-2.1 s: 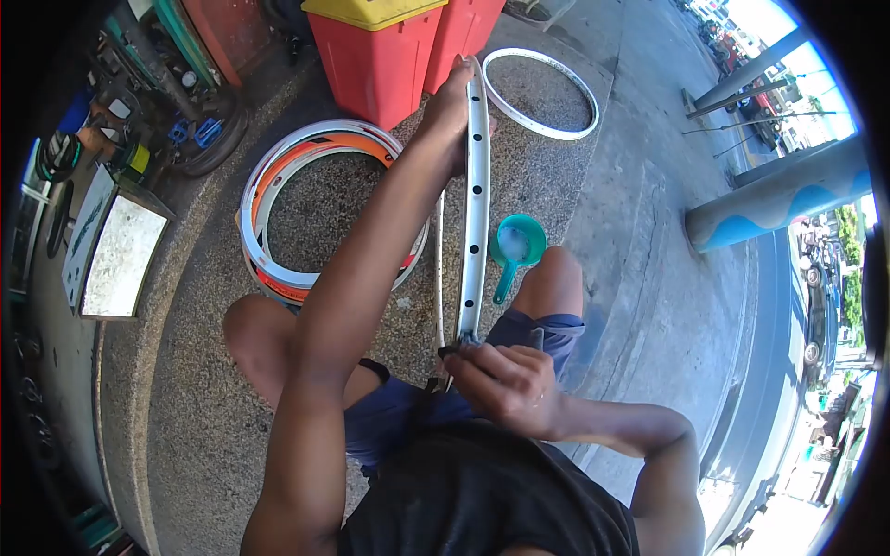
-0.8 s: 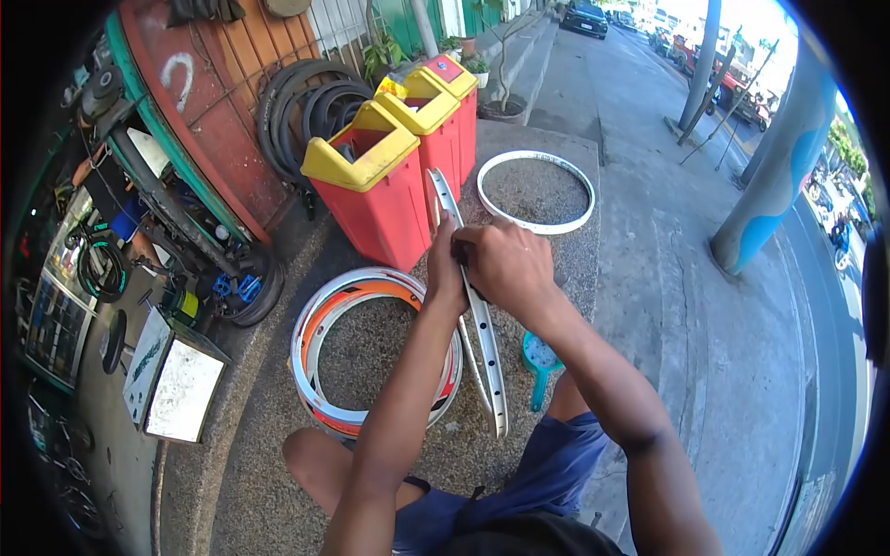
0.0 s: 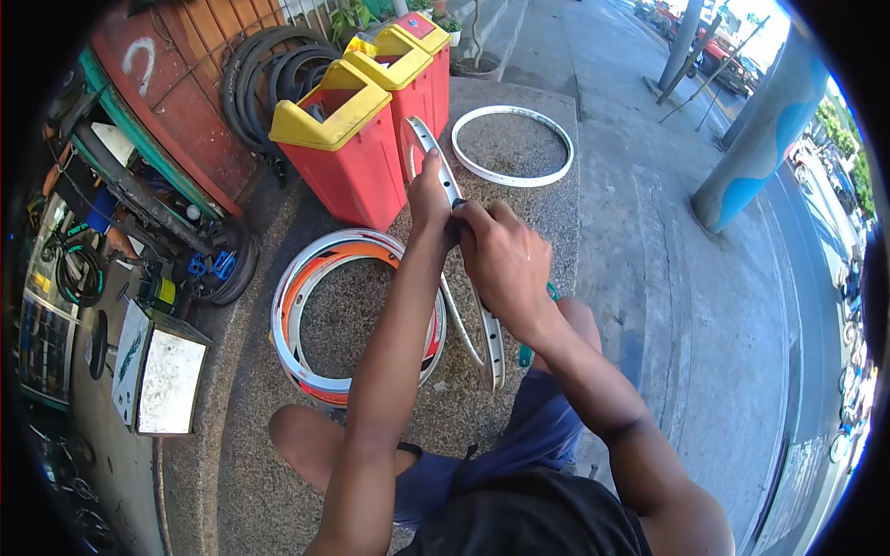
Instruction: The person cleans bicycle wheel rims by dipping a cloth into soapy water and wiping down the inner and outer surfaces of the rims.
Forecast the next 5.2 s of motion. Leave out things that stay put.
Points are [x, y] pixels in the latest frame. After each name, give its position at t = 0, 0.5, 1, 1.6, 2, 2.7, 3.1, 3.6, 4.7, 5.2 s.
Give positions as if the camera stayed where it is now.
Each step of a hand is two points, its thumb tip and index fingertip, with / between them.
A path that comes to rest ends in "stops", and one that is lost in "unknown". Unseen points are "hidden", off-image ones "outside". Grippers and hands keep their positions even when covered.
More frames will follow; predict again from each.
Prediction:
white and red Powerplay bicycle rim: [458, 252] [469, 243] [474, 237] [463, 235] [464, 249] [460, 246] [454, 235] [465, 251] [443, 309] [423, 312]
dark cleaning cloth: [458, 225] [505, 281] [513, 319] [488, 297] [473, 230] [473, 234] [493, 349] [478, 234] [510, 229] [444, 304]
left hand: [428, 147]/[442, 172] [438, 143]/[452, 166] [440, 132]/[454, 153] [423, 123]/[441, 150] [437, 120]/[454, 136] [422, 114]/[437, 127] [410, 112]/[427, 140] [432, 120]/[455, 143] [453, 384]/[442, 333] [420, 348]/[408, 305]
right hand: [471, 232]/[465, 216] [496, 241]/[506, 229] [509, 285]/[514, 279] [486, 278]/[487, 270] [460, 176]/[466, 173] [461, 182]/[464, 177] [495, 333]/[490, 321] [471, 193]/[479, 181] [462, 203]/[467, 196] [455, 296]/[443, 267]

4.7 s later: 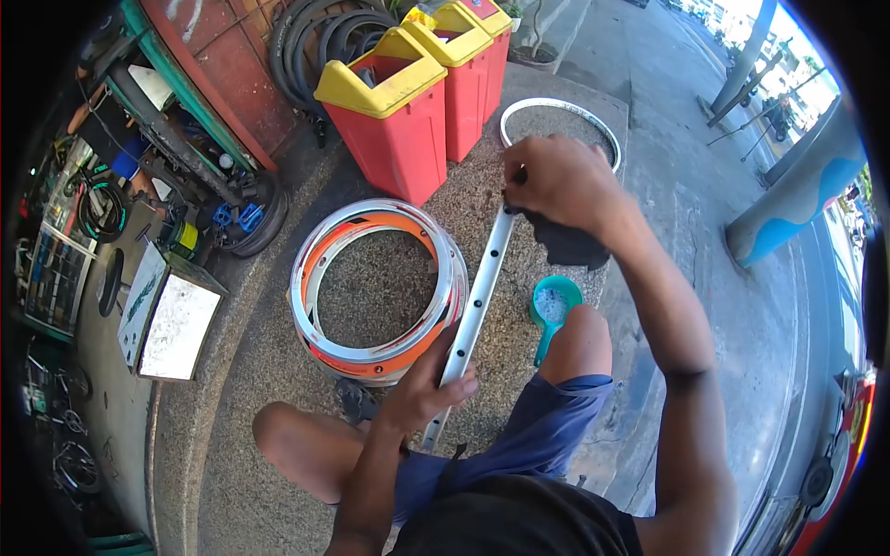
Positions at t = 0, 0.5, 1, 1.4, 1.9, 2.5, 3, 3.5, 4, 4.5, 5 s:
white and red Powerplay bicycle rim: [476, 303] [456, 305] [426, 316] [471, 339] [463, 326] [467, 326] [459, 333] [453, 334] [451, 317] [453, 307] [453, 305]
dark cleaning cloth: [559, 234] [482, 303] [445, 237] [497, 287] [463, 317] [450, 302] [484, 334] [476, 330] [432, 342] [435, 305] [431, 314]
left hand: [473, 382]/[469, 327] [446, 341]/[442, 294] [458, 340]/[456, 318] [468, 350]/[462, 337] [471, 350]/[461, 334] [465, 340]/[454, 331] [477, 342]/[464, 341] [475, 337]/[462, 332] [456, 335]/[440, 330] [442, 327]/[432, 321] [440, 327]/[424, 321]
right hand: [515, 197]/[521, 190] [496, 296]/[488, 264] [447, 203]/[435, 166] [531, 310]/[488, 291] [490, 317]/[444, 304] [470, 295]/[448, 276] [502, 339]/[471, 308] [505, 318]/[459, 299] [457, 325]/[417, 304] [470, 289]/[422, 271] [460, 298]/[417, 277]

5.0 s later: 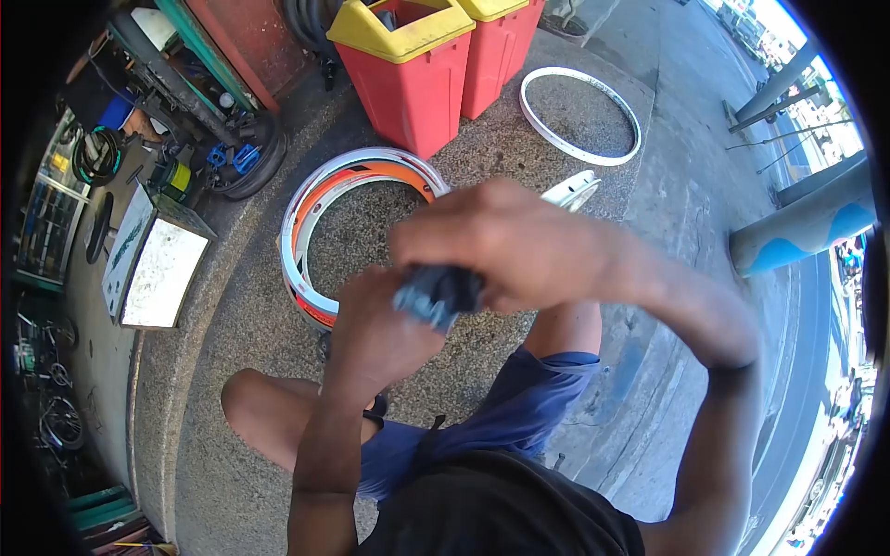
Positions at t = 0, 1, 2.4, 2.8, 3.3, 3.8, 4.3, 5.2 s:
white and red Powerplay bicycle rim: [459, 278] [426, 270] [482, 256] [509, 297] [498, 328] hidden hidden hidden
dark cleaning cloth: [438, 293] [449, 146] [497, 137] [512, 211] [495, 250] hidden hidden hidden
left hand: [441, 302]/[425, 292] [364, 233]/[393, 280] [460, 348]/[464, 274] [481, 438]/[470, 381] [473, 442]/[471, 393] unknown
right hand: [472, 276]/[427, 248] [426, 149]/[445, 156] [485, 138]/[504, 129] [503, 215]/[523, 202] [485, 260]/[502, 236] unknown

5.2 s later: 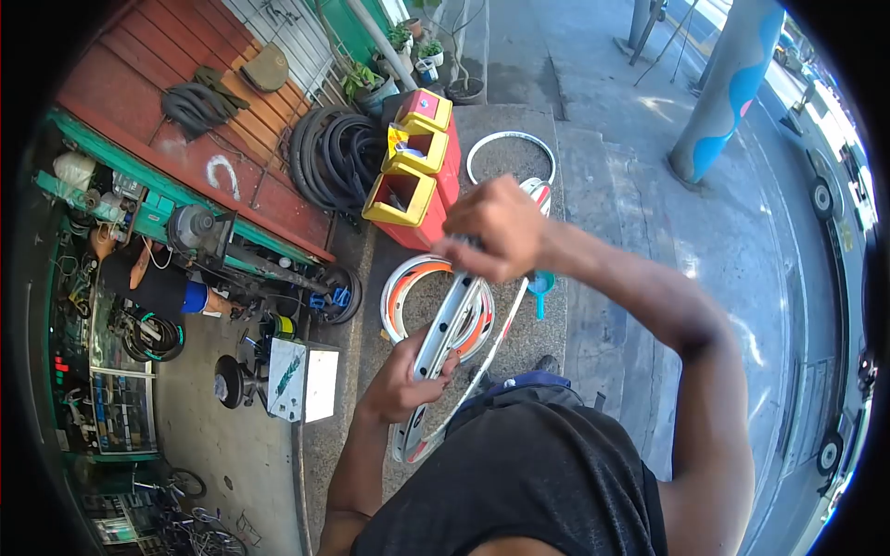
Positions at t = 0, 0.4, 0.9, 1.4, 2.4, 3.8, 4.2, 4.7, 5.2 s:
white and red Powerplay bicycle rim: [463, 313] [421, 293] [414, 301] [470, 282] [485, 235] [397, 208] [344, 218] [301, 306] [313, 325]
dark cleaning cloth: [466, 247] [376, 271] [449, 215] [495, 206] [477, 142] [318, 60] [491, 52] [541, 227] [503, 346]
left hand: [440, 385]/[455, 349] [392, 363]/[401, 337] [399, 357]/[418, 322] [470, 318]/[471, 299] [431, 315]/[448, 284] [338, 379]/[334, 273] [271, 445]/[246, 331] [179, 386]/[166, 341] [191, 349]/[173, 341]
right hand: [443, 253]/[474, 246] [337, 273]/[352, 239] [457, 226]/[425, 203] [496, 231]/[477, 208] [456, 103]/[470, 106] [364, 43]/[347, 18] [457, 22]/[446, 25] [522, 250]/[464, 223] [488, 354]/[419, 347]

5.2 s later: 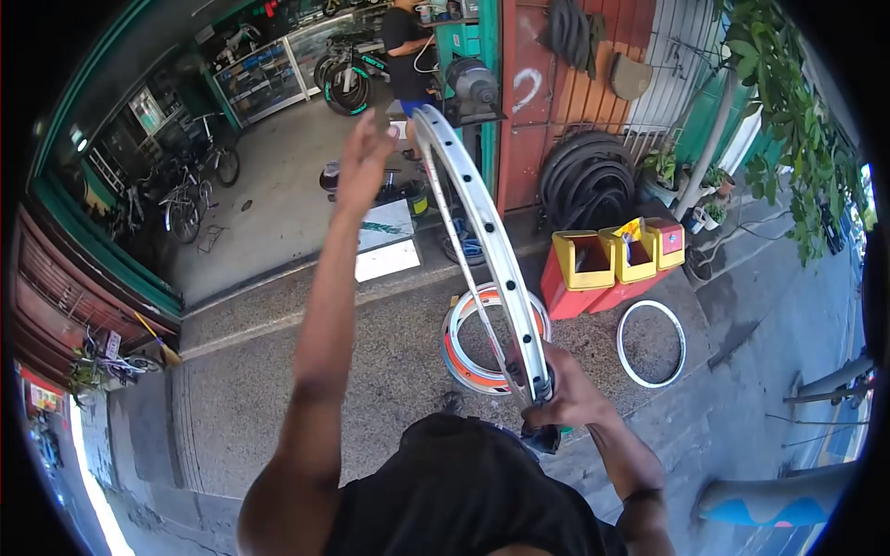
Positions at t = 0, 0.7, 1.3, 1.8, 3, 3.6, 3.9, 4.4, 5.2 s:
white and red Powerplay bicycle rim: [487, 257] [456, 260] [465, 248] [482, 253] [526, 255] [539, 260] [547, 251] [564, 277] [572, 246]
dark cleaning cloth: [541, 428] [603, 309] [476, 165] [545, 142] [558, 222] [577, 190] [600, 291] [598, 231] [621, 286]
left hand: [399, 142]/[394, 120] [409, 213]/[462, 213] [440, 214]/[486, 192] [482, 226]/[518, 221] [540, 241]/[559, 223] [532, 184]/[562, 180] [514, 176]/[553, 194] [539, 190]/[581, 187] [590, 182]/[571, 158]
right hand: [529, 419]/[509, 359] [598, 281]/[605, 264] [454, 163]/[480, 137] [521, 151]/[533, 134] [559, 248]/[565, 209] [582, 211]/[586, 179] [592, 306]/[604, 273] [596, 245]/[614, 230] [588, 307]/[600, 282]

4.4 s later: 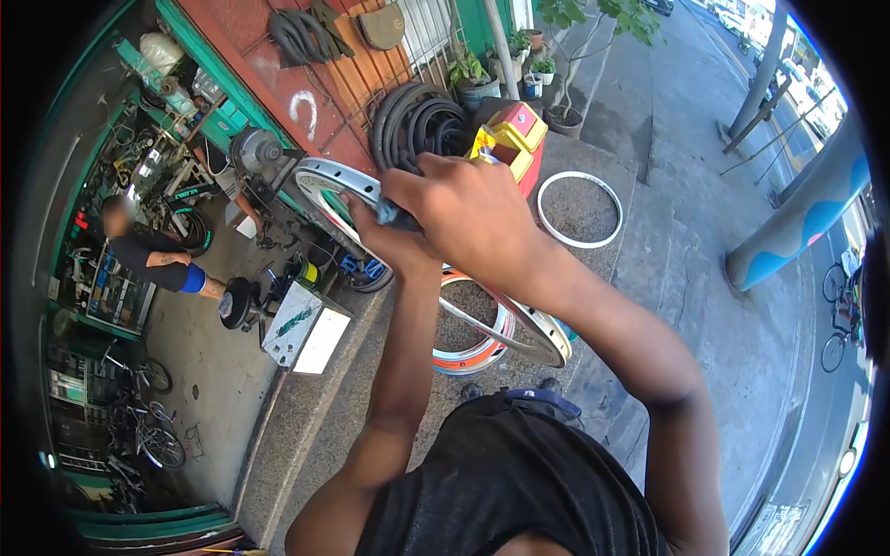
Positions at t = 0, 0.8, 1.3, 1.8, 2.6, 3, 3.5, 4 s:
white and red Powerplay bicycle rim: [431, 256] [397, 240] [410, 284] [416, 275] [336, 320] [337, 313] [308, 313] [295, 341]
dark cleaning cloth: [398, 213] [466, 236] [618, 166] [536, 85] [519, 261] [405, 250] [430, 247] [461, 257]
left hand: [345, 210]/[378, 171] [352, 180]/[337, 165] [326, 193]/[300, 184] [389, 220]/[334, 211] [310, 225]/[314, 223] [304, 243]/[318, 228] [255, 270]/[262, 244] [182, 326]/[186, 279]
right hand: [408, 226]/[411, 198] [455, 280]/[442, 254] [643, 140]/[697, 95] [578, 65]/outside [497, 267]/[494, 235] [399, 270]/[412, 221] [416, 271]/[425, 219] [450, 259]/[462, 224]

